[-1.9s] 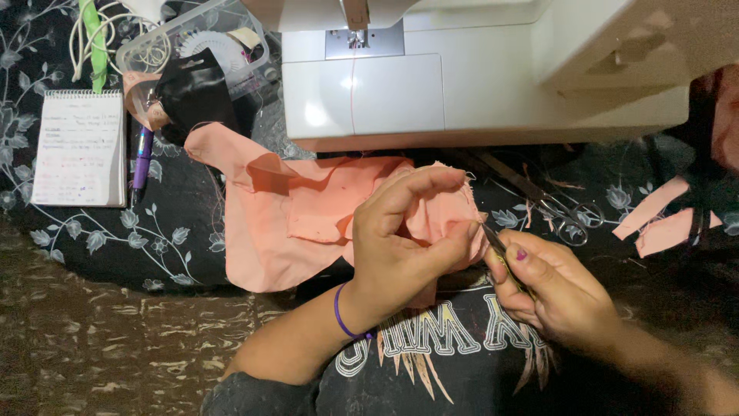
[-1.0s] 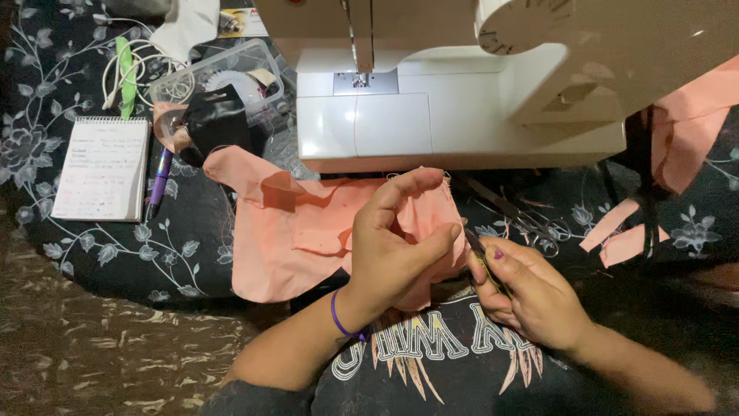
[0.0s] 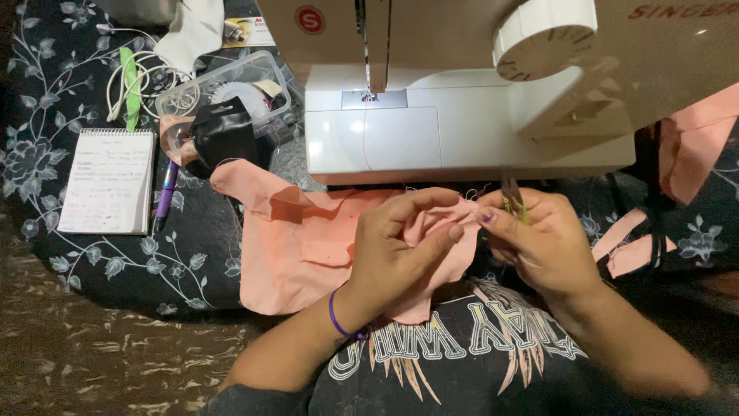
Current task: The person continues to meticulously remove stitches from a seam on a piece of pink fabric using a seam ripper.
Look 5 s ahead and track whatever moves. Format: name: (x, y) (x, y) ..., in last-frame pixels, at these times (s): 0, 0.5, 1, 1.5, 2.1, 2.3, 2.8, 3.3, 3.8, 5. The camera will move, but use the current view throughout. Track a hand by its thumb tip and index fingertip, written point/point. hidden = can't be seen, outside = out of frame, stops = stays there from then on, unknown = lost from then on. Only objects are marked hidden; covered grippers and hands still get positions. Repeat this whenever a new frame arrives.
yellow-handled thread snips: (515, 203) (518, 195) (508, 198) (536, 221) (513, 223) (519, 221) (518, 222) (519, 235) (573, 212) (574, 209)
left hand: (462, 229)/(456, 197) (426, 210)/(450, 215) (461, 239)/(454, 232) (463, 241)/(456, 210) (466, 241)/(470, 216) (466, 237)/(470, 214) (468, 237)/(472, 213) (462, 233)/(464, 214) (445, 221)/(446, 199) (462, 227)/(466, 207)
right hand: (478, 210)/(475, 217) (490, 210)/(487, 220) (477, 218)/(476, 223) (487, 218)/(493, 206) (466, 229)/(469, 229) (472, 229)/(475, 228) (468, 233)/(477, 228) (484, 249)/(491, 248) (534, 213)/(545, 212) (534, 216)/(536, 217)

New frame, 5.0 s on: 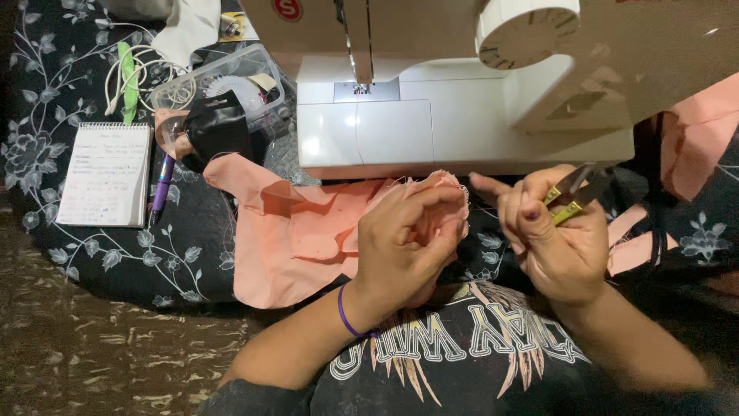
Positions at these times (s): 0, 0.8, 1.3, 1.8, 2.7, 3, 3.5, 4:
pink fabric garment piece: (337, 235) (340, 233) (343, 232) (328, 235) (322, 229) (359, 221) (330, 228) (326, 228)
yellow-handled thread snips: (568, 199) (561, 196) (532, 207) (499, 232) (506, 249) (518, 248) (456, 342) (464, 324)
left hand: (456, 218)/(460, 197) (455, 220)/(465, 201) (463, 215)/(458, 209) (447, 223)/(433, 190) (415, 203)/(404, 175) (342, 223)/(341, 204) (434, 295)/(448, 265) (435, 273)/(425, 233)
right hand: (527, 205)/(529, 206) (525, 207)/(523, 216) (500, 222)/(501, 225) (460, 243)/(452, 251) (466, 247)/(473, 254) (479, 233)/(487, 239) (459, 299)/(446, 289) (440, 288)/(446, 277)

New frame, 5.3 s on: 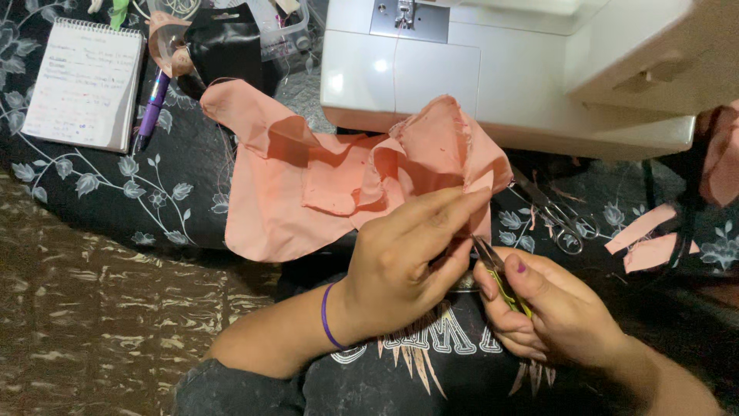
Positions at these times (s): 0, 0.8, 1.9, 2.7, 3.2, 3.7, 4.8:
left hand: (470, 235)/(485, 196) (473, 244)/(492, 205) (475, 244)/(494, 203) (476, 246)/(494, 208) (478, 252)/(495, 209) (484, 257)/(499, 211) (483, 257)/(496, 210)

